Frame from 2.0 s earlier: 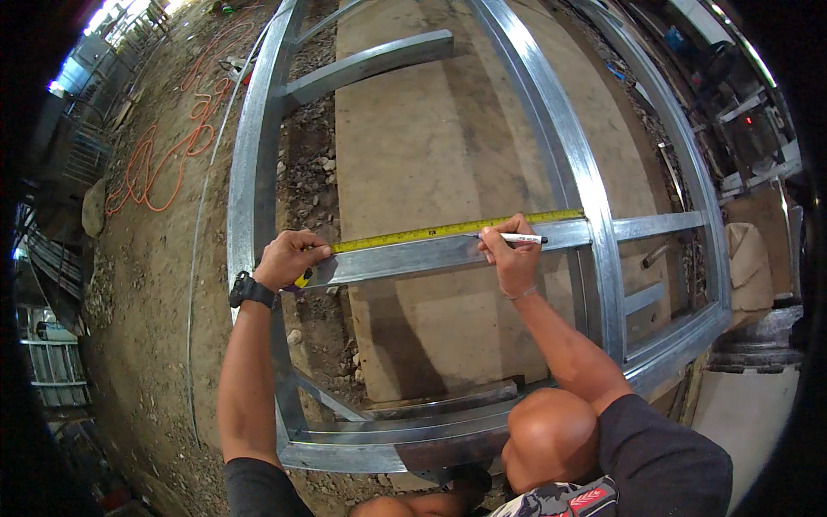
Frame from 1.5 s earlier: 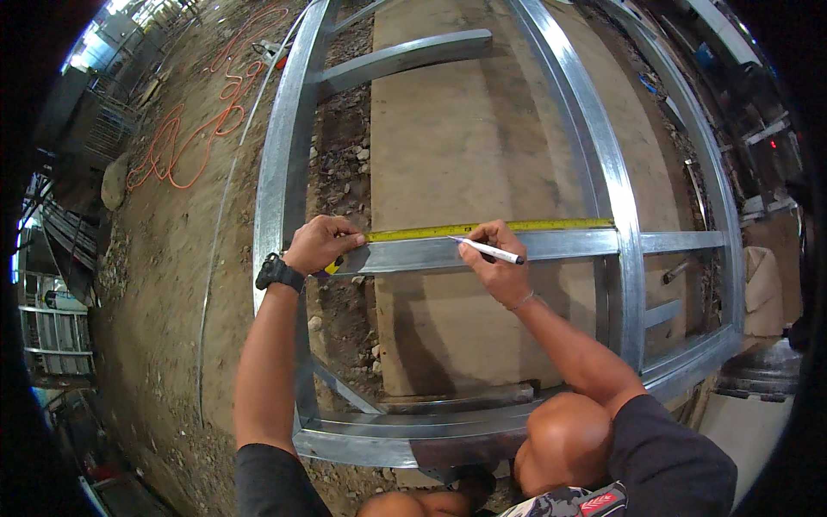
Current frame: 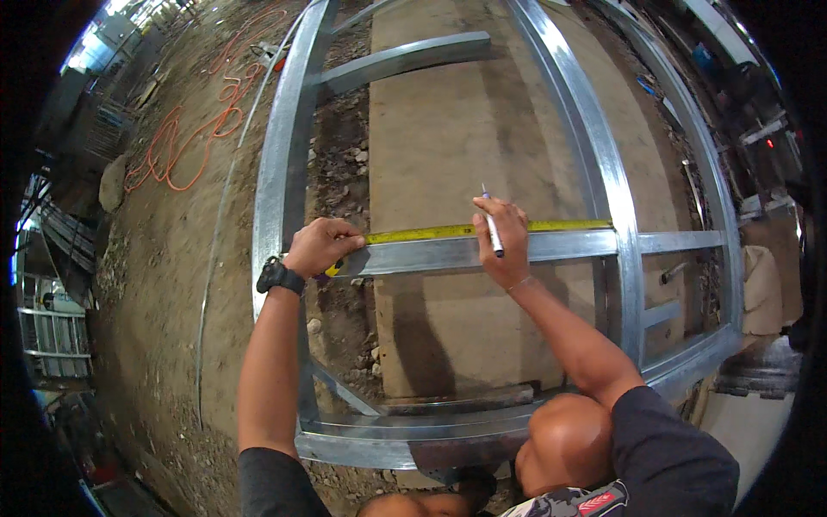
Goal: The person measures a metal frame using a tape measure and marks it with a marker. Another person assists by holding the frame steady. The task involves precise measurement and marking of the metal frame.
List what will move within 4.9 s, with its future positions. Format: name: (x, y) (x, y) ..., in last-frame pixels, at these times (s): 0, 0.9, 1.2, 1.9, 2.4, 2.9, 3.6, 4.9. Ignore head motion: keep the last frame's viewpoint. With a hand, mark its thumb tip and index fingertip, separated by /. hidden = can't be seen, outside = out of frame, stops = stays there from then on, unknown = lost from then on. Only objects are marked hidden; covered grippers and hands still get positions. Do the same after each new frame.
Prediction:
purple and yellow tape measure: (329, 269) (316, 274) (317, 257) (261, 259) (264, 271) (248, 269) stops
white marker with black end: (492, 226) (445, 236) (439, 233) (463, 233) (470, 235) (474, 235) (466, 239) (480, 229)
left hand: (359, 243)/(353, 239) (341, 247)/(336, 246) (340, 246)/(327, 235) (286, 252)/(267, 252) (276, 257)/(266, 252) (299, 261)/(300, 243) (310, 249)/(310, 245) (316, 249)/(317, 247)
right hand: (473, 220)/(474, 202) (446, 232)/(440, 217) (443, 233)/(435, 218) (459, 231)/(453, 217) (459, 228)/(459, 219) (462, 228)/(463, 220) (459, 233)/(456, 221) (469, 222)/(469, 211)

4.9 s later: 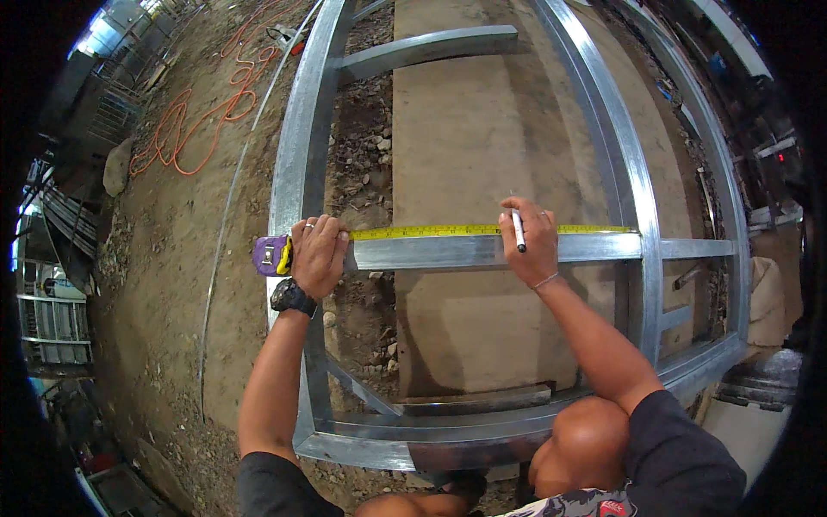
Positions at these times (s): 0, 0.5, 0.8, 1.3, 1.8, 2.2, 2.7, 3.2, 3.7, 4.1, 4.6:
white marker with black end: (517, 226) (497, 221) (495, 222) (497, 225) (516, 220) (538, 217) (533, 242) (534, 275) (536, 282) (590, 266) (492, 250)
right hand: (506, 218)/(507, 207) (489, 218)/(490, 205) (490, 221)/(490, 213) (490, 220)/(493, 212) (503, 211)/(505, 203) (523, 204)/(523, 194) (515, 231)/(520, 217) (524, 260)/(530, 247) (525, 254)/(530, 236) (574, 235)/(581, 236) (466, 231)/(477, 248)

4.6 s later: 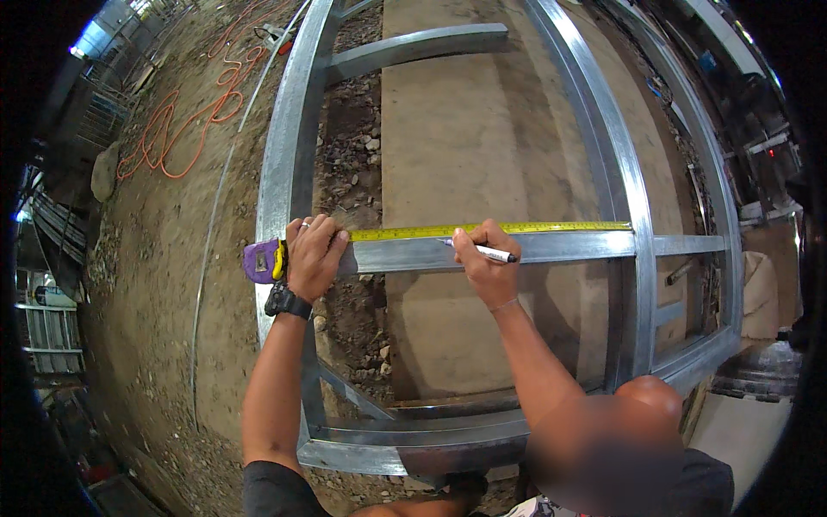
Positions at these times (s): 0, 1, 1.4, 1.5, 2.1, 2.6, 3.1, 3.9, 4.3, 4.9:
white marker with black end: (485, 251) (485, 239) (485, 248) (479, 251) (475, 251) (474, 250) (514, 232) (439, 253) (488, 250) (442, 256)
right hand: (458, 232)/(469, 249) (464, 220)/(472, 236) (460, 228)/(470, 243) (454, 232)/(466, 247) (449, 234)/(462, 248) (450, 233)/(465, 246) (496, 209)/(504, 224) (409, 237)/(424, 249) (465, 225)/(473, 240) (418, 237)/(431, 249)

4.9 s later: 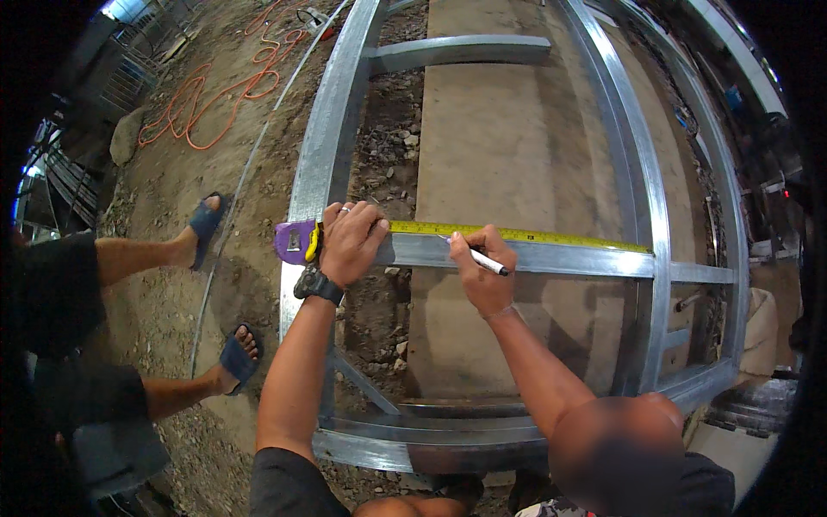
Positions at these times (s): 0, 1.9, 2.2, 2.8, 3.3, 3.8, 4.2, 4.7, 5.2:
purple and yellow tape measure: (297, 242) (303, 244) (301, 240) (304, 240) (304, 239) (302, 239) (303, 239) (367, 263) (552, 339)
white marker with black end: (478, 257) (447, 253) (448, 247) (447, 248) (450, 245) (429, 242) (457, 228) (502, 276) (567, 336)
left hand: (384, 223)/(377, 226) (385, 224)/(383, 223) (386, 221)/(382, 220) (385, 220)/(383, 220) (386, 221)/(383, 219) (385, 221)/(384, 219) (386, 219)/(386, 217) (341, 198)/(345, 198) (499, 292)/(490, 273)
right hand: (458, 236)/(468, 249) (423, 234)/(439, 246) (423, 230)/(438, 243) (422, 230)/(439, 242) (421, 227)/(435, 241) (404, 227)/(421, 237) (434, 209)/(430, 215) (466, 295)/(463, 251) (539, 358)/(548, 321)

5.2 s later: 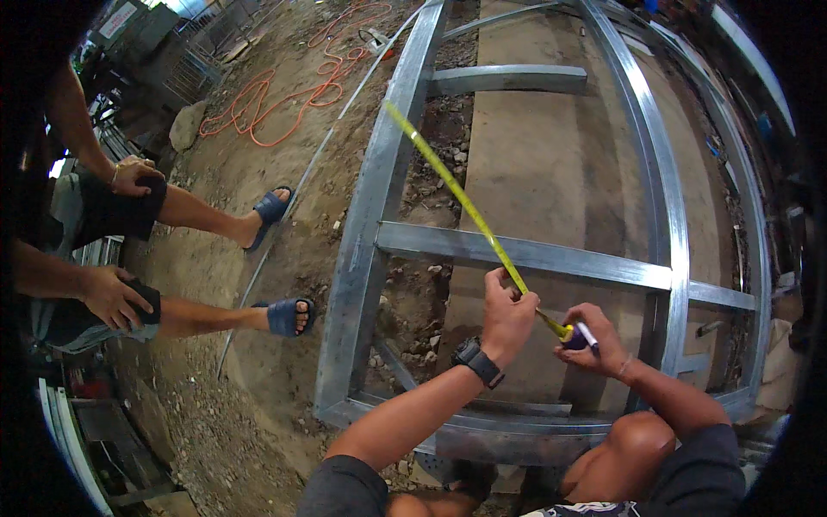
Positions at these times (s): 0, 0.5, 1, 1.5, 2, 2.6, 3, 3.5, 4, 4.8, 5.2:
purple and yellow tape measure: (572, 336) (637, 321) (638, 298) (628, 239) (601, 243) (601, 247) (599, 246) (596, 244) (589, 241) (594, 244) (595, 245)
white marker with black end: (587, 336) (644, 317) (644, 300) (634, 251) (609, 256) (606, 258) (604, 260) (599, 258) (592, 252) (596, 257) (598, 258)
left hand: (528, 287)/(521, 272) (585, 277)/(584, 273) (560, 245)/(557, 246) (447, 284)/(441, 255) (373, 277)/(345, 253) (373, 277)/(345, 252) (372, 275)/(343, 252) (376, 415)/(375, 372) unknown
right hand: (560, 356)/(570, 321) (619, 348)/(634, 307) (631, 311)/(631, 296) (630, 255)/(623, 247) (606, 256)/(598, 246) (606, 262)/(596, 251) (601, 261)/(593, 253) stops

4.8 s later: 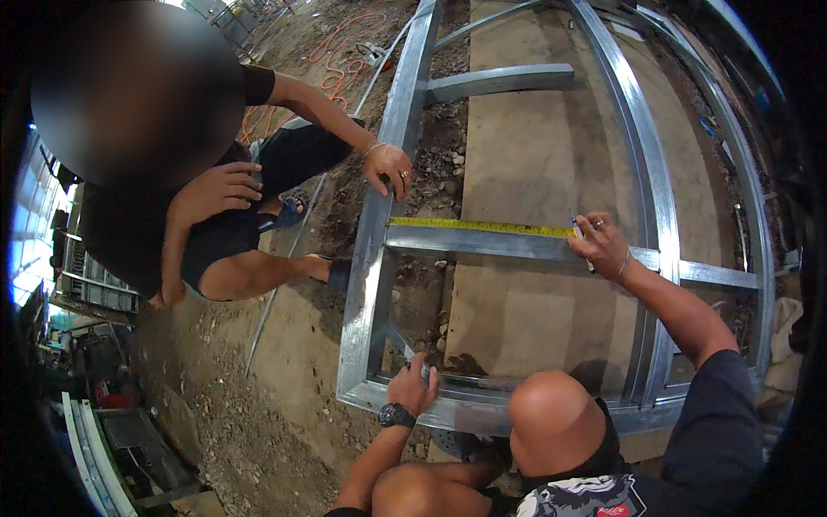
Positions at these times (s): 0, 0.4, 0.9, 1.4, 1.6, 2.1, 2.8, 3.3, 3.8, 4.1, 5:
left hand: (435, 369)/(423, 354) (434, 370)/(423, 354) (434, 370)/(425, 354) (434, 371)/(425, 354) (433, 371)/(424, 355) (433, 370)/(424, 356) (432, 371)/(424, 355) (432, 371)/(423, 355) (432, 371)/(424, 355) (432, 371)/(424, 354) (489, 264)/(491, 237)

